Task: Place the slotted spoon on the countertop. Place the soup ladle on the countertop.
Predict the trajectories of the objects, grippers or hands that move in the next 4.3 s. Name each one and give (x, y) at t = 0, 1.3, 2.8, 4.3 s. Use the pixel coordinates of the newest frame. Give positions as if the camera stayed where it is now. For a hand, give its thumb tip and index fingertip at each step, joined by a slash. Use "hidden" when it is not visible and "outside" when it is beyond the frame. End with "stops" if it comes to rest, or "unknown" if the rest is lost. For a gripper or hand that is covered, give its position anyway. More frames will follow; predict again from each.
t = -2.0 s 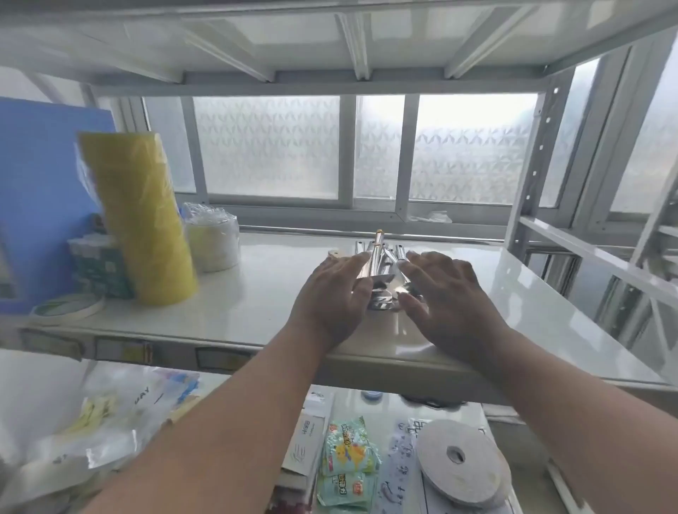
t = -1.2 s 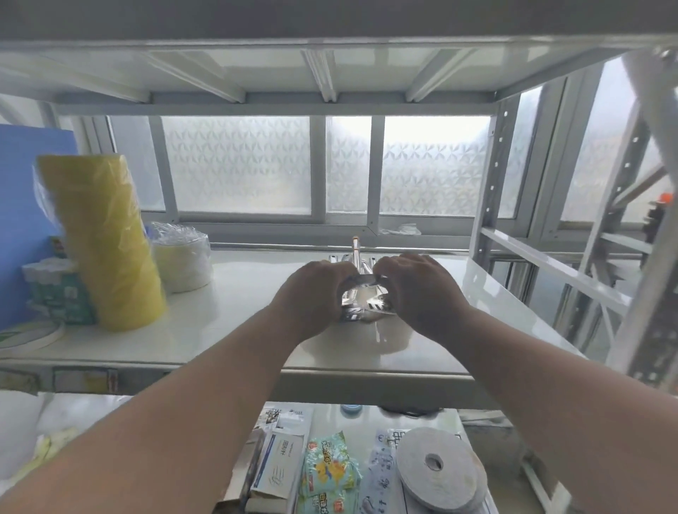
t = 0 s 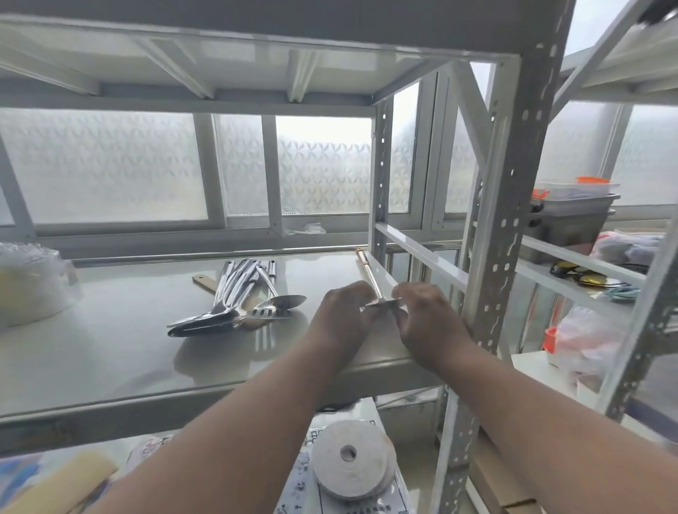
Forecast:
small steel serving spoon: (273, 290) (273, 290) (278, 273) (346, 294)
left hand: (379, 305)/(374, 305) (374, 312)/(372, 293) (266, 298)/(255, 278) (336, 300)/(346, 307)
right hand: (397, 307)/(396, 305) (403, 318)/(402, 302) (290, 292)/(285, 296) (363, 314)/(345, 302)

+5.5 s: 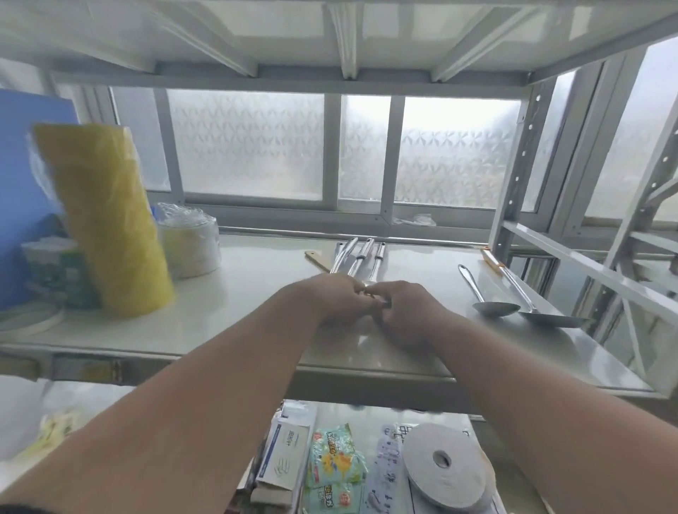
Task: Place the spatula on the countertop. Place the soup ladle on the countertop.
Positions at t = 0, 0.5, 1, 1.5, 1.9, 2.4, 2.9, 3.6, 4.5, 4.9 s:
steel slotted turner: (374, 273) (294, 264) (328, 264) (433, 258) (429, 279) (441, 287) (441, 289) (435, 281) stops
steel slotted turner: hidden hidden hidden (277, 272) (277, 272) (277, 272) (277, 272) hidden (282, 279) (309, 287)
left hand: (384, 305)/(374, 301) (293, 293)/(279, 300) (320, 269)/(316, 279) (445, 301)/(423, 281) (439, 296)/(432, 295) (438, 311)/(436, 313) (440, 312)/(436, 316) (353, 277)/(354, 267) (256, 310)/(261, 310) (296, 307)/(299, 309)
right hand: (370, 305)/(360, 293) (293, 293)/(285, 286) (357, 280)/(336, 270) (475, 303)/(453, 289) (459, 301)/(445, 290) (444, 313)/(449, 312) (445, 320)/(456, 307) (357, 299)/(359, 286) (300, 298)/(291, 302) (318, 318)/(323, 322)

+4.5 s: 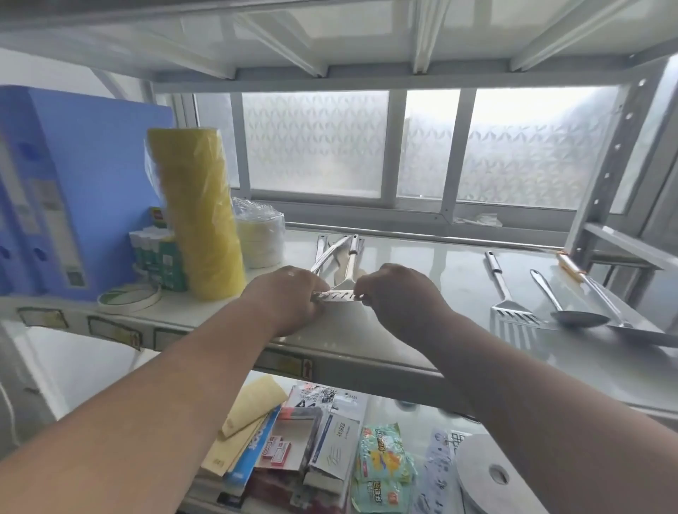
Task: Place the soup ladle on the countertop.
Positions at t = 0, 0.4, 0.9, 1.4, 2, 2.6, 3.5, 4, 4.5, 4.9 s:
steel slotted turner: (349, 273) (373, 283) (436, 267) (513, 288) (507, 290) (505, 291) (496, 279) stops
shallow steel ladle: hidden (385, 274) (385, 274) (385, 274) (385, 274) (385, 274) (361, 276) (439, 280) (456, 288) (456, 289)
left hand: (324, 302)/(328, 303) (363, 302)/(364, 304) (423, 311)/(417, 278) (515, 320)/(514, 314) (516, 319)/(515, 307) (499, 307)/(505, 310) (365, 313)/(357, 303) (438, 305)/(435, 309) (455, 319)/(449, 315) (452, 316)/(442, 321)
right hand: (366, 293)/(357, 297) (385, 314)/(389, 318) (470, 303)/(455, 298) (538, 323)/(532, 321) (529, 321)/(516, 303) (527, 315)/(517, 298) (377, 307)/(362, 310) (460, 308)/(445, 306) (457, 317)/(465, 319) (460, 315)/(460, 313)

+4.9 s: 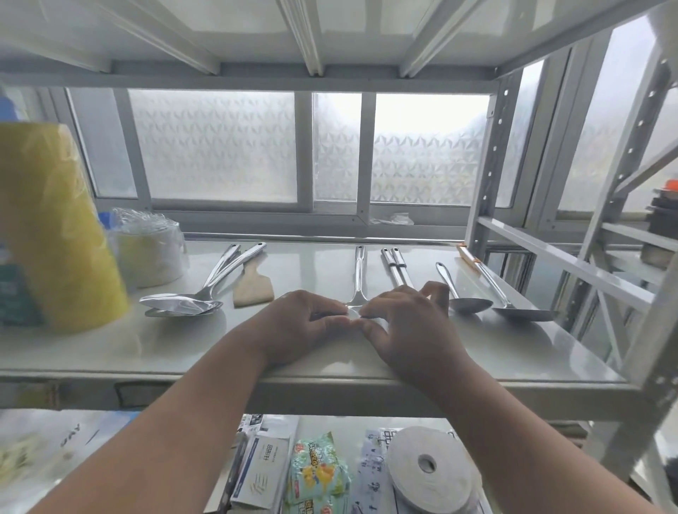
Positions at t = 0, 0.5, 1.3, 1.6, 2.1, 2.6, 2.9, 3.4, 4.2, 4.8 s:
shallow steel ladle: (212, 283) (212, 283) (212, 283) (212, 283) (204, 287) (257, 257) (334, 272) (348, 284) (348, 285) (345, 279)
left hand: (352, 316)/(346, 322) (352, 317)/(357, 314) (328, 316)/(326, 290) (204, 314)/(201, 285) (174, 318)/(179, 315) (220, 282)/(225, 278) (310, 284)/(304, 291) (335, 303)/(333, 306) (347, 309)/(334, 309) (169, 306)/(177, 286)
right hand: (358, 315)/(361, 313) (362, 313)/(367, 319) (338, 320)/(341, 311) (219, 317)/(220, 292) (170, 323)/(189, 316) (276, 286)/(254, 281) (375, 284)/(361, 285) (359, 307)/(367, 307) (360, 312)/(368, 308) (174, 320)/(185, 291)

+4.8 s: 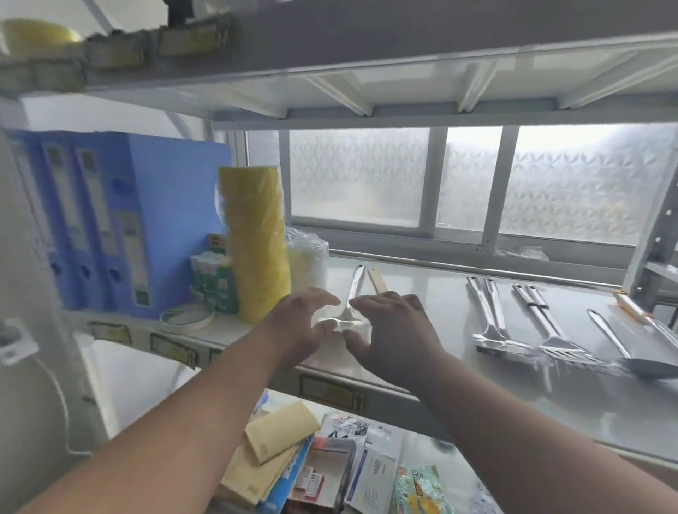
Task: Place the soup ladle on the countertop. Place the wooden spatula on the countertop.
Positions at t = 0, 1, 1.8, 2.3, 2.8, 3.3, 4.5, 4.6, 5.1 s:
shallow steel ladle: (500, 320) (500, 320) (500, 320) (500, 320) (500, 320) (500, 320) (448, 305) (450, 304) (454, 311)
shallow steel ladle: (488, 319) (488, 319) (488, 319) (488, 319) (488, 319) (488, 319) (488, 319) (488, 319) (421, 306)
shallow steel ladle: (350, 302) (470, 300) (493, 318) (489, 319) (480, 320) (480, 320) (480, 320) (480, 320) (414, 303)
wooden spatula: (379, 284) (379, 284) (379, 284) (379, 284) (395, 299) (414, 306) (336, 293) stops
left hand: (335, 317)/(340, 300) (469, 315)/(481, 307) (493, 349)/(495, 347) (483, 334)/(477, 332) (399, 318)/(406, 318) (420, 325)/(415, 318) (341, 311)/(340, 305) (340, 310)/(342, 303) (427, 324)/(417, 307)
right hand: (347, 331)/(350, 307) (506, 314)/(507, 326) (514, 346)/(513, 343) (502, 348)/(506, 343) (491, 366)/(485, 341) (509, 357)/(479, 339) (410, 329)/(406, 338) (408, 330)/(408, 338) (449, 326)/(448, 341)

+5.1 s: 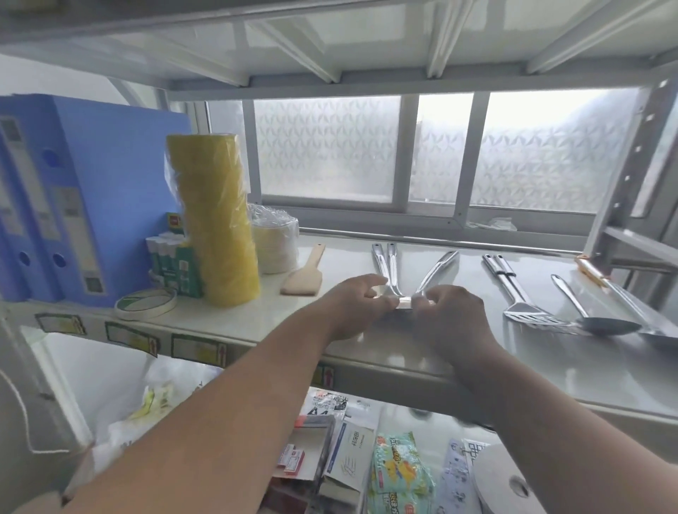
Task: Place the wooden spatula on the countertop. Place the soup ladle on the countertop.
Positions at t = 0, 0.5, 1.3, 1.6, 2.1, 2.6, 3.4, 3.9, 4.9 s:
steel spatula with wooden handle: (627, 303) (627, 303) (627, 303) (627, 303) (627, 303) (627, 303) (627, 303) (632, 301) (559, 291)
small steel serving spoon: (583, 312) (583, 312) (583, 312) (583, 312) (583, 312) (583, 312) (583, 312) (587, 307) (489, 286)
steel slotted turner: (521, 294) (521, 294) (521, 294) (521, 294) (535, 292) (461, 282) (452, 278) (460, 273) (460, 273)
steel slotted turner: (512, 294) (512, 294) (512, 294) (512, 294) (523, 291) (443, 278) stops
shallow steel ladle: (426, 281) (390, 278) (383, 274) (399, 274) stops
shallow steel ladle: (394, 279) (368, 276) (362, 273) stops
shallow steel ladle: (386, 276) (358, 271) (354, 272) stops
left hand: (399, 295)/(389, 279) (354, 290)/(366, 277) (337, 284)/(359, 281) (457, 312)/(454, 283) (533, 321)/(533, 325) (447, 300)/(441, 309) (464, 311)/(452, 295) (615, 334)/(603, 311) (497, 297)/(500, 304)
right hand: (421, 296)/(419, 311) (403, 286)/(395, 291) (386, 287)/(386, 267) (512, 322)/(499, 284) (572, 342)/(544, 325) (487, 316)/(467, 321) (484, 324)/(471, 292) (675, 361)/(657, 333) (579, 332)/(559, 321)

